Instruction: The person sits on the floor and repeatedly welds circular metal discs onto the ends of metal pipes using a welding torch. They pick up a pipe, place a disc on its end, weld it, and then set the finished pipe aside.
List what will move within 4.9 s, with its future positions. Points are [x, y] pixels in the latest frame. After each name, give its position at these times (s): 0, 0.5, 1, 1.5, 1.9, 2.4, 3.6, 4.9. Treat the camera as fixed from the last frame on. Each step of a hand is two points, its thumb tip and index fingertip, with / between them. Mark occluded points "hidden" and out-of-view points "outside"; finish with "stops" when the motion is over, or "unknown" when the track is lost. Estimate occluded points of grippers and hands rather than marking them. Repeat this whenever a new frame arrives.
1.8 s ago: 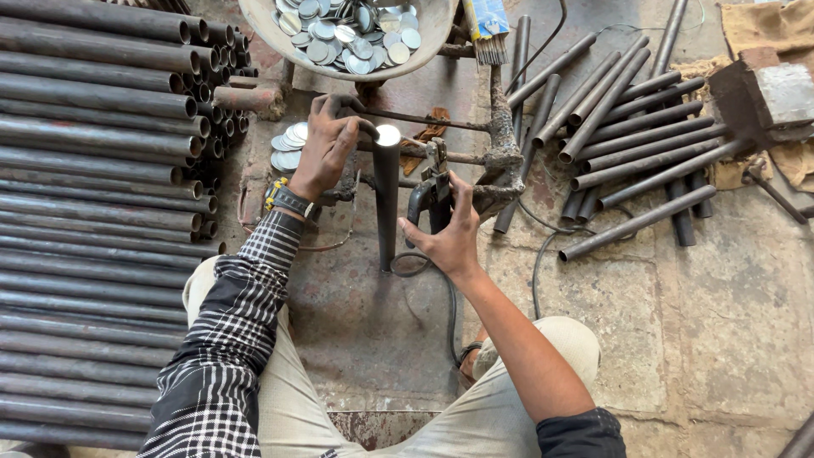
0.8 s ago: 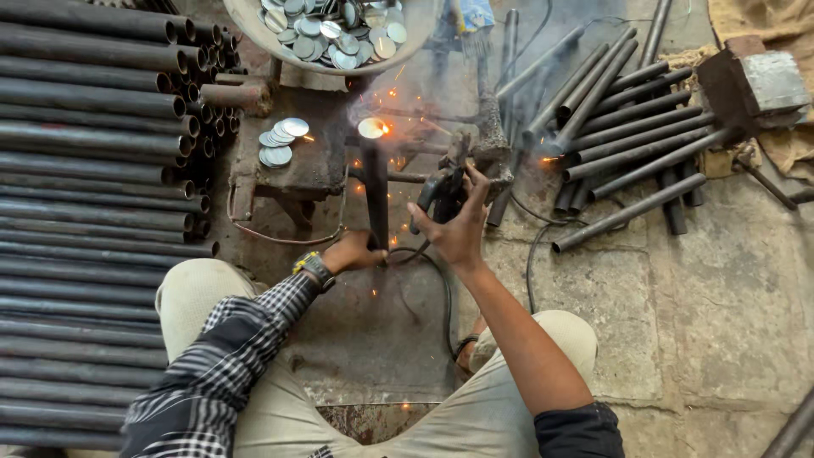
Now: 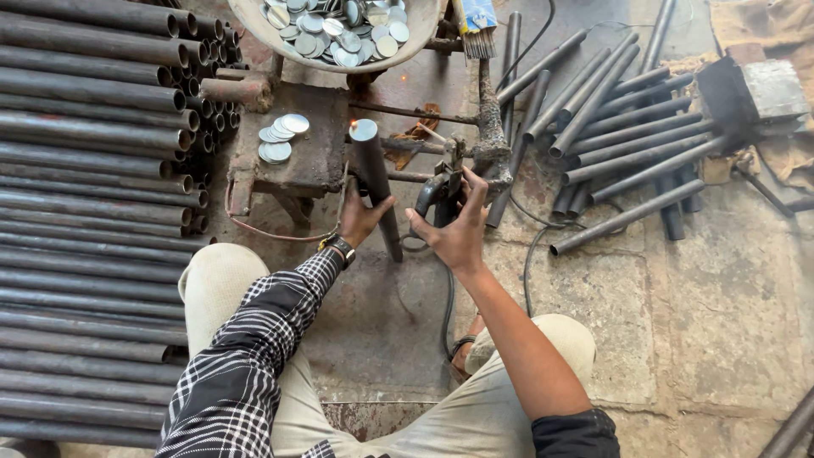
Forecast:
black welding electrode holder: [446, 182] [416, 186] [404, 191] [406, 190] [407, 194] [410, 197] [792, 350] [650, 230]
dark metal pipe: [380, 195] [365, 200] [365, 201] [365, 201] [365, 201] hidden [443, 233] [671, 155]
shiny round metal disc: [364, 130] [338, 144] [344, 141] [344, 141] hidden hidden [471, 198] hidden
left hand: [393, 199]/[370, 180] [386, 205]/[369, 186] [393, 299]/[383, 276] [391, 312]/[384, 288] [393, 313]/[387, 290] [391, 306]/[380, 288] [429, 251]/[427, 231] [70, 143]/[60, 144]
right hand: [407, 209]/[457, 169] [383, 221]/[422, 170] [373, 227]/[412, 172] [375, 224]/[414, 171] [378, 224]/[409, 177] [379, 223]/[414, 179] outside [651, 214]/[666, 221]

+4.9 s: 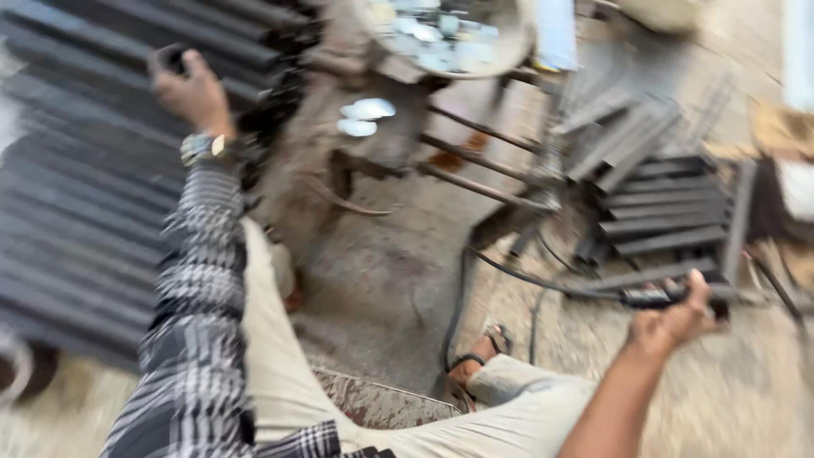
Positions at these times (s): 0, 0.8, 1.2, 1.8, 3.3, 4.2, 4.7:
black welding electrode holder: [687, 295] [656, 234] [654, 230] [668, 259] [655, 266] [563, 213] [547, 204]
dark metal pipe: hidden [176, 56] [160, 64] [146, 24] [447, 187] [448, 197] [448, 197]
left hand: [185, 53]/[177, 50] [287, 79]/[267, 116] [253, 72]/[257, 117] [258, 56]/[255, 70] [449, 213]/[436, 187] [395, 116]/[391, 93] [402, 120]/[399, 88]
right hand: [693, 279]/[705, 292] [654, 213]/[700, 235] [651, 209]/[692, 224] [657, 230]/[714, 257] [633, 253]/[689, 271] [537, 209]/[592, 203] [518, 209]/[568, 199]

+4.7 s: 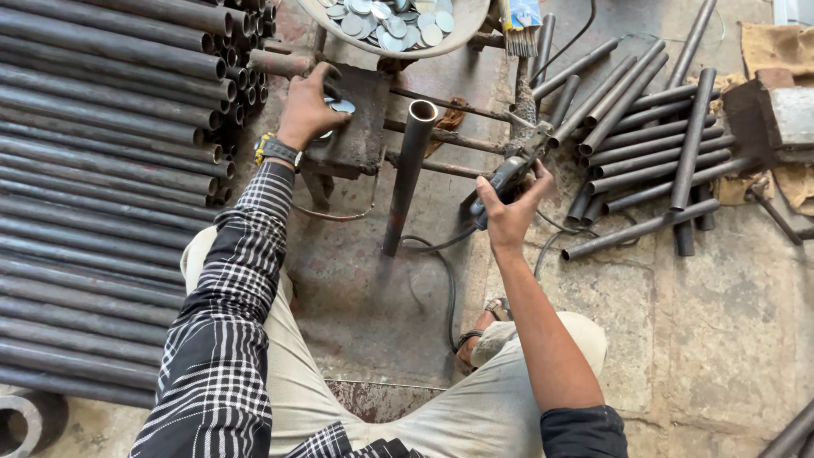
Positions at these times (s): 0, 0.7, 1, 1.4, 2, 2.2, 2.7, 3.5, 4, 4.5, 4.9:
black welding electrode holder: [509, 172] [500, 178] [491, 183] [487, 179] [485, 181] [483, 181] [475, 180] [473, 178] [483, 173] [488, 174] [477, 173]
shiny round metal disc: [341, 107] [342, 105] [349, 97] [423, 112] [424, 114] [423, 116] [423, 116] [428, 112] [431, 109] [412, 109] [393, 117]
left hand: [349, 111]/[338, 78] [355, 117]/[340, 79] [363, 108]/[353, 80] [431, 128]/[426, 105] [423, 124]/[415, 113] [431, 127]/[415, 106] [428, 129]/[415, 108] [417, 109]/[418, 98] [427, 165]/[426, 163] [410, 199]/[392, 175] [414, 196]/[394, 172]
right hand: [481, 183]/[529, 162] [470, 186]/[519, 162] [464, 189]/[514, 161] [456, 193]/[506, 161] [450, 196]/[501, 162] [450, 195]/[502, 162] [436, 199]/[488, 159] [434, 198]/[481, 159] [439, 192]/[495, 161] [448, 191]/[503, 158] [440, 193]/[492, 155]

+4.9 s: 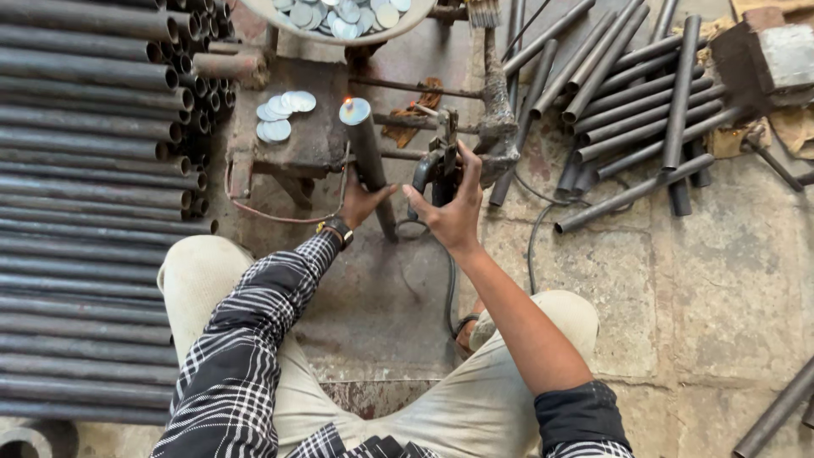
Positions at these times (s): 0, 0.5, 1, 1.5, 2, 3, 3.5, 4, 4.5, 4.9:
black welding electrode holder: [441, 163] [420, 169] [407, 176] [411, 170] [407, 169] [560, 168] [777, 301] [811, 372] [777, 311] [746, 264]
dark metal pipe: [374, 176] [373, 177] [370, 181] [370, 181] [370, 181] [368, 156] [383, 189] [598, 153] [689, 118] [689, 118]
shiny round metal disc: [355, 111] [348, 117] [348, 121] [348, 121] [346, 112] [341, 92] [394, 145] hidden hidden hidden
left hand: [393, 188]/[371, 165] [388, 189]/[369, 170] [393, 284]/[379, 258] [391, 311]/[373, 284] [389, 312]/[375, 287] [381, 188]/[355, 162] [389, 204]/[380, 189] [596, 135]/[613, 91] [484, 161]/[490, 126] [172, 106]/[164, 109]
right hand: [406, 187]/[455, 142] [384, 202]/[432, 150] [371, 210]/[415, 155] [373, 201]/[422, 148] [375, 203]/[417, 153] [530, 173]/[593, 158] outside outside [810, 303]/outside [777, 242]/[812, 269]

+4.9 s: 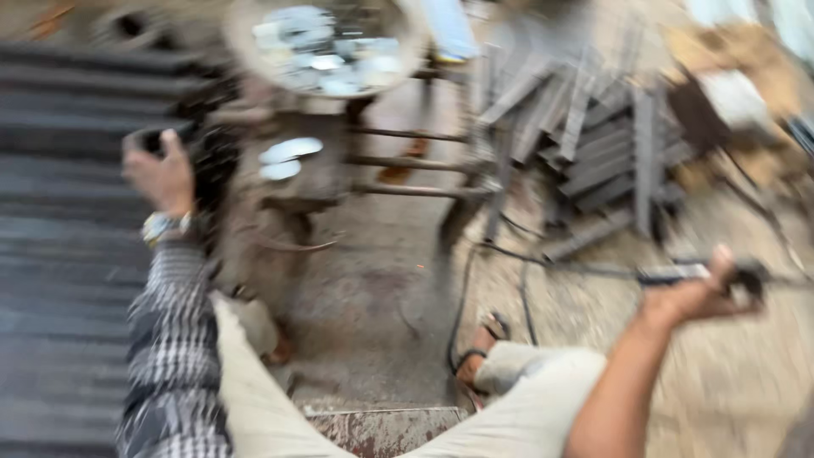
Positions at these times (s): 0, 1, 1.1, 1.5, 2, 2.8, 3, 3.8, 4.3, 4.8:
black welding electrode holder: [700, 277] [611, 224] [602, 219] [609, 219] [615, 231] [624, 261] [628, 257] [590, 245] [506, 213] [445, 202]
dark metal pipe: hidden [57, 115] [61, 117] outside outside [406, 173] [410, 207] [359, 209] [357, 223] [357, 223]
left hand: [171, 136]/[163, 139] [171, 108]/[156, 138] [170, 116]/[162, 142] [86, 113]/[102, 120] [121, 149]/[105, 140] [402, 228]/[385, 183] [402, 250]/[388, 219] [372, 226]/[352, 209] [357, 254]/[354, 241] [293, 165]/[288, 144]

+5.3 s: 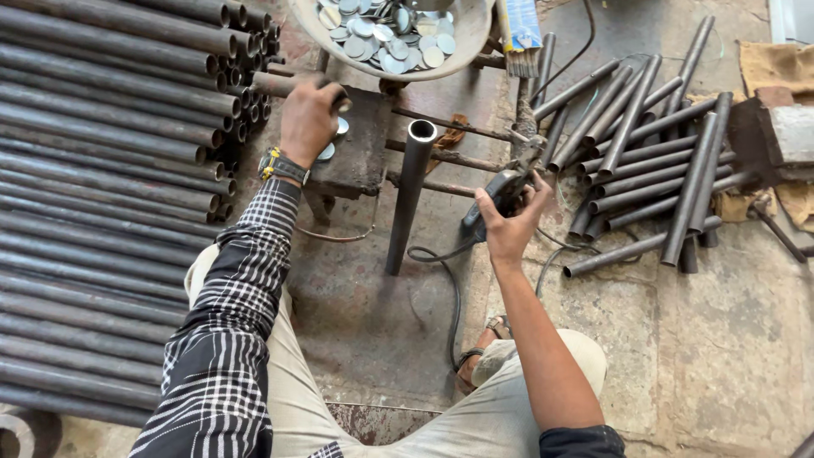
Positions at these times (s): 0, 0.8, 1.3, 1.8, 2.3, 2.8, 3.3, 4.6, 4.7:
black welding electrode holder: [504, 192] [486, 195] [480, 197] [475, 193] [472, 192] [472, 191] [476, 189] [456, 194] [449, 195]
shiny round metal disc: [342, 104] [431, 130] [439, 133] [442, 132] [443, 132] [442, 131] hidden [387, 135] [387, 137]
left hand: [348, 104]/[342, 98] [420, 142]/[418, 126] [428, 144]/[427, 129] [431, 145]/[427, 130] [416, 125]/[418, 122] [409, 123]/[410, 119] [387, 116]/[373, 95] [414, 208]/[400, 183] [411, 207]/[398, 182]
right hand: [479, 191]/[528, 171] [453, 206]/[499, 176] [446, 209]/[494, 177] [437, 211]/[483, 177] [434, 211]/[483, 173] [436, 212]/[481, 173] [439, 209]/[483, 174] [421, 214]/[469, 174] [412, 219]/[460, 173]

